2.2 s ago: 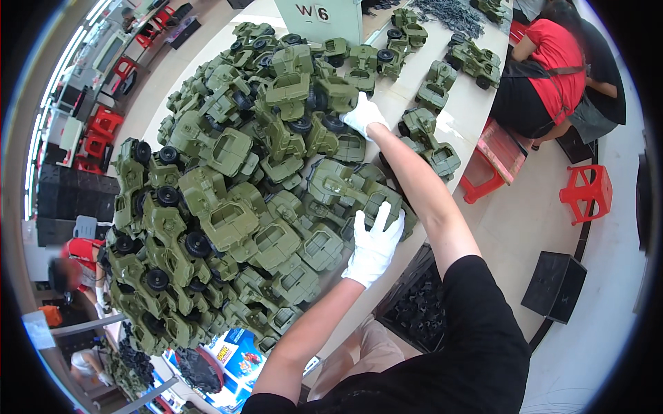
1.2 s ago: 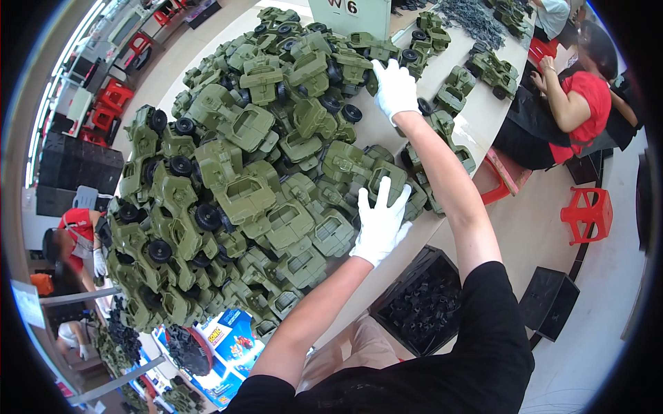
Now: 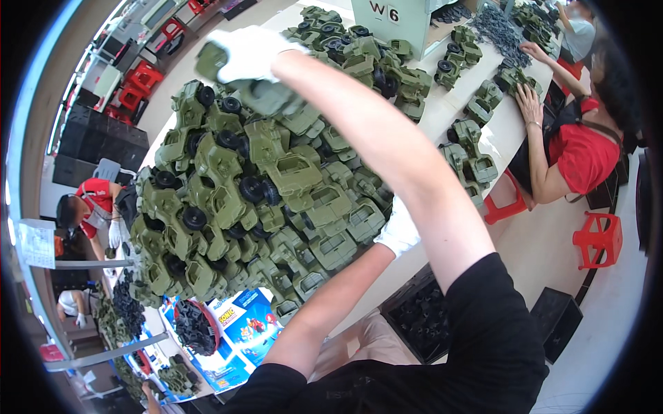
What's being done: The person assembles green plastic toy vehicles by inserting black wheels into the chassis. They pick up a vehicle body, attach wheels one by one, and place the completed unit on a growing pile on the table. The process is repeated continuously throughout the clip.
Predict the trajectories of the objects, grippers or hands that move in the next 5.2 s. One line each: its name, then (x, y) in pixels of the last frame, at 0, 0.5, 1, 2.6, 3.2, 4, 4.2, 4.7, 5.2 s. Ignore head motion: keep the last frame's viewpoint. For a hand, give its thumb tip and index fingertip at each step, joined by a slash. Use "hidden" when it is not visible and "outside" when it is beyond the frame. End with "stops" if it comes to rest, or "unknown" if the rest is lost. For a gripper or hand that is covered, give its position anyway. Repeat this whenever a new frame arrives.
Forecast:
green toy jeep: (471, 151) (471, 151) (467, 135) hidden hidden hidden hidden hidden hidden
green toy jeep: (459, 172) (459, 172) (444, 159) hidden hidden hidden hidden hidden hidden
green toy jeep: hidden hidden hidden hidden (150, 273) (160, 268) (157, 268) (150, 274) (169, 348)
green toy jeep: hidden hidden hidden hidden (141, 308) (155, 305) (160, 313) (166, 323) (168, 326)
green toy jeep: hidden hidden hidden hidden (146, 301) (163, 289) (174, 297) (177, 308) (167, 322)
green toy jeep: hidden hidden hidden hidden (147, 287) (159, 275) (166, 281) (170, 287) (170, 287)
left hand: (434, 213)/(428, 183) (428, 223)/(431, 197) (425, 224)/(427, 199) (347, 347)/(348, 338) (207, 359)/(208, 356) (150, 294)/(155, 295) (156, 305)/(161, 302) (165, 319)/(166, 315) (171, 343)/(159, 339)
right hand: (225, 73)/(216, 41) (463, 139)/(488, 130) (470, 159)/(483, 157) (443, 207)/(441, 202) (259, 332)/(261, 324) (157, 265)/(168, 252) (158, 271)/(168, 252) (155, 269)/(161, 257) (183, 345)/(180, 326)

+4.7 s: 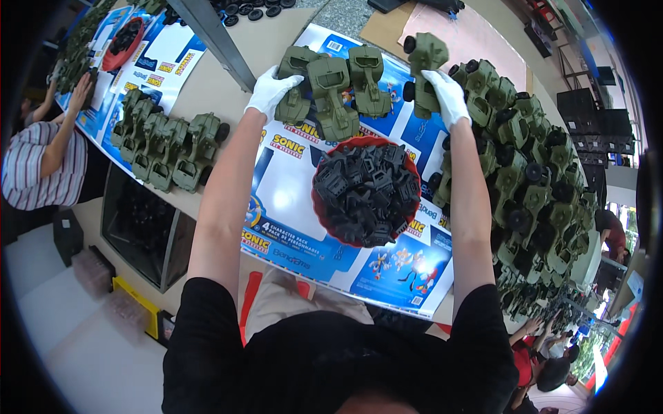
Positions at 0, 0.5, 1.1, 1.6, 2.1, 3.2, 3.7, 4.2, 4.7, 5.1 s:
green toy jeep: (426, 72) (386, 196) (268, 207) (271, 216) (258, 229) (258, 277) (250, 283) (252, 279) (268, 313) (267, 302)
black plastic grille piece: hidden hidden hidden (394, 212) (330, 253) (324, 249) (318, 250) (315, 251) (307, 307) (296, 298)
left hand: (302, 78)/(294, 71) (290, 125)/(275, 90) (280, 225)/(260, 179) (286, 223)/(273, 177) (321, 246)/(332, 242) (272, 293)/(274, 252) (274, 294)/(273, 258) (270, 287)/(267, 251) (263, 289)/(277, 268) (257, 280)/(271, 253)
right hand: (426, 76)/(427, 75) (386, 208)/(405, 180) (268, 232)/(273, 222) (387, 207)/(395, 207) (323, 275)/(339, 261) (327, 273)/(326, 233) (322, 272)/(319, 237) (319, 266)/(319, 236) (318, 258)/(299, 262) (311, 252)/(290, 257)

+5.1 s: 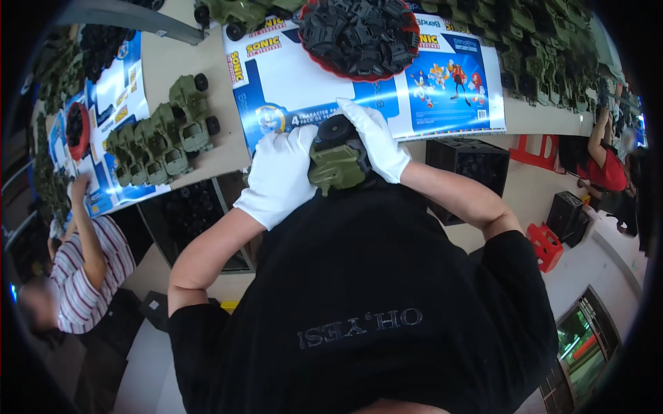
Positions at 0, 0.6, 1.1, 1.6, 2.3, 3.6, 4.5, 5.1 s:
green toy jeep: (331, 164) (287, 97) stops
green toy jeep: (229, 10) (229, 10) (228, 48) (260, 101) (284, 112) (308, 157) (317, 161) (347, 168)
black plastic grille piece: (364, 155) (313, 69) (313, 69) hidden hidden hidden hidden hidden
black plastic grille piece: hidden hidden hidden (381, 43) (377, 70) (370, 107) (373, 108) (387, 159)
left hand: (316, 169)/(310, 129) (255, 21)/(231, 24) (238, 63)/(230, 58) (254, 103)/(272, 105) (259, 116)/(295, 81) (338, 166)/(324, 117) (349, 171)/(332, 122) (335, 183)/(339, 118)
right hand: (343, 96)/(330, 120) (368, 65)/(378, 47) (358, 65)/(370, 51) (368, 42)/(379, 39) (388, 68)/(383, 63) (375, 71)/(356, 93) (397, 56)/(355, 90) (362, 94)/(342, 113)

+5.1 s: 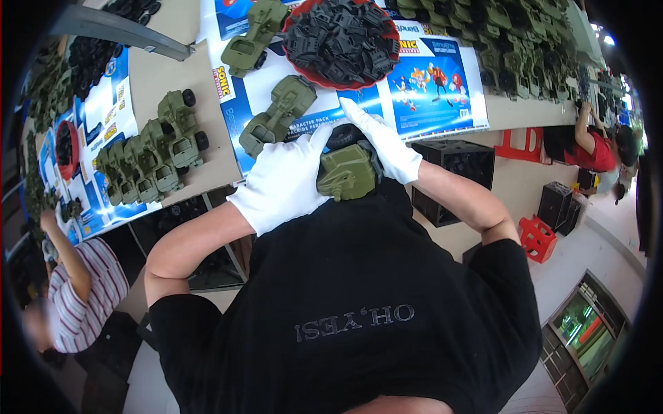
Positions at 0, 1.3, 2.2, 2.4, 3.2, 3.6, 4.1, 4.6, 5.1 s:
green toy jeep: (337, 172) (232, 106) (227, 118) stops
green toy jeep: (253, 36) (253, 36) (220, 40) (247, 123) (298, 166) (303, 170) (301, 166) (305, 167) (307, 167)
black plastic grille piece: (375, 161) (253, 70) (250, 85) hidden hidden hidden hidden hidden hidden
black plastic grille piece: hidden hidden (318, 41) (327, 41) (343, 104) (348, 108) (350, 104) (351, 105) (355, 107)
left hand: (326, 190)/(326, 126) (240, 100)/(223, 75) (247, 29)/(227, 21) (270, 122)/(257, 81) (331, 171)/(306, 129) (334, 178)/(312, 132) (335, 168)/(304, 130) (337, 171)/(307, 126) (337, 171)/(310, 124)
right hand: (347, 102)/(328, 122) (353, 70)/(346, 74) (311, 40)/(324, 40) (323, 48)/(329, 40) (345, 54)/(324, 98) (354, 59)/(326, 100) (356, 60)/(330, 96) (348, 62)/(334, 95) (351, 65)/(343, 98)

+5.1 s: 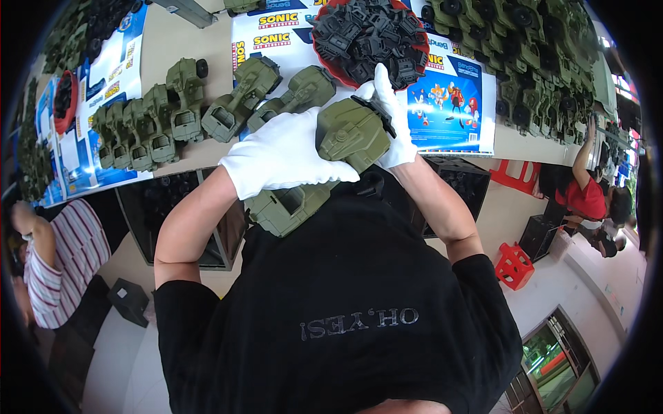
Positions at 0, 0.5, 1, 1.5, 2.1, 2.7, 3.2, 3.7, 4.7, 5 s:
green toy jeep: (294, 98) (294, 98) (294, 98) (294, 98) (294, 98) (294, 98) (295, 106) (282, 118) (509, 192) (535, 198)
green toy jeep: (241, 97) (241, 97) (241, 97) (241, 97) (241, 97) (241, 97) (245, 108) (254, 104) (506, 184) (541, 197)
green toy jeep: (318, 166) (324, 169) (325, 166) (324, 167) (341, 174) (332, 161) (235, 98) (226, 99) (479, 155) (528, 178)
black plastic grille piece: (377, 114) (385, 121) (383, 116) (379, 114) (383, 167) (369, 150) hidden hidden hidden hidden
left hand: (350, 176)/(329, 121) (351, 180)/(322, 130) (351, 175)/(314, 126) (353, 176)/(319, 127) (323, 180)/(329, 131) (321, 174)/(316, 118) (245, 97)/(247, 88) (228, 102)/(235, 95) (478, 163)/(470, 153) (527, 188)/(522, 180)
right hand: (382, 71)/(367, 103) (394, 74)/(369, 101) (405, 68)/(364, 98) (385, 64)/(360, 99) (364, 103)/(345, 112) (356, 90)/(329, 105) (295, 110)/(290, 112) (281, 129)/(276, 127) (501, 187)/(492, 161) (524, 187)/(524, 169)

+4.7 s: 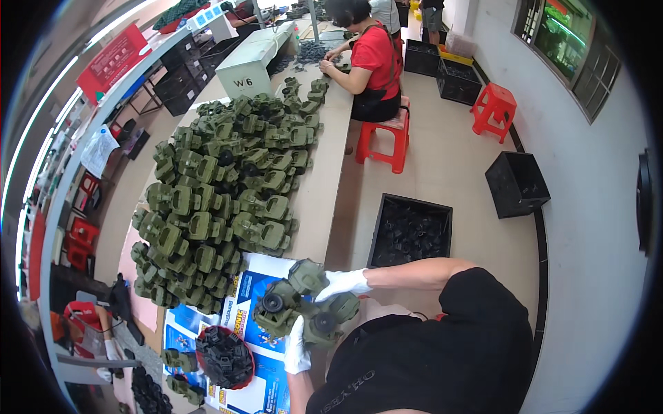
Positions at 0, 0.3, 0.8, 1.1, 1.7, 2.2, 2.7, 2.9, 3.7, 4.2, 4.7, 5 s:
green toy jeep: (323, 290) (331, 249) (327, 149) (311, 93) (299, 96) hidden hidden hidden hidden hidden hidden hidden
green toy jeep: (308, 304) (312, 266) (305, 159) (298, 96) (286, 101) hidden hidden hidden hidden hidden hidden hidden
green toy jeep: (293, 317) (299, 280) (298, 179) (290, 111) (280, 126) hidden hidden hidden hidden hidden hidden hidden
green toy jeep: (185, 389) (185, 389) (185, 389) (185, 389) (185, 389) (185, 389) (185, 389) (185, 389) (186, 386) (207, 387) (253, 391) (259, 388)
left hand: (298, 321)/(300, 313) (310, 279)/(313, 270) (306, 175)/(310, 171) (293, 100)/(297, 101) (283, 117)/(282, 120) (313, 129)/(307, 133) (297, 317)/(298, 309) (280, 361)/(281, 356) (186, 383)/(183, 386) (208, 379)/(209, 391) (262, 398)/(233, 385) (264, 397)/(238, 377)
right hand: (315, 304)/(310, 285) (323, 260)/(322, 235) (321, 158)/(318, 147) (301, 96)/(305, 96) (291, 97)/(300, 97) (332, 100)/(330, 102) (262, 233)/(258, 237) (261, 316)/(260, 315) (250, 342)/(258, 346) (267, 321)/(274, 314) (246, 352)/(232, 333) (245, 353)/(235, 339)

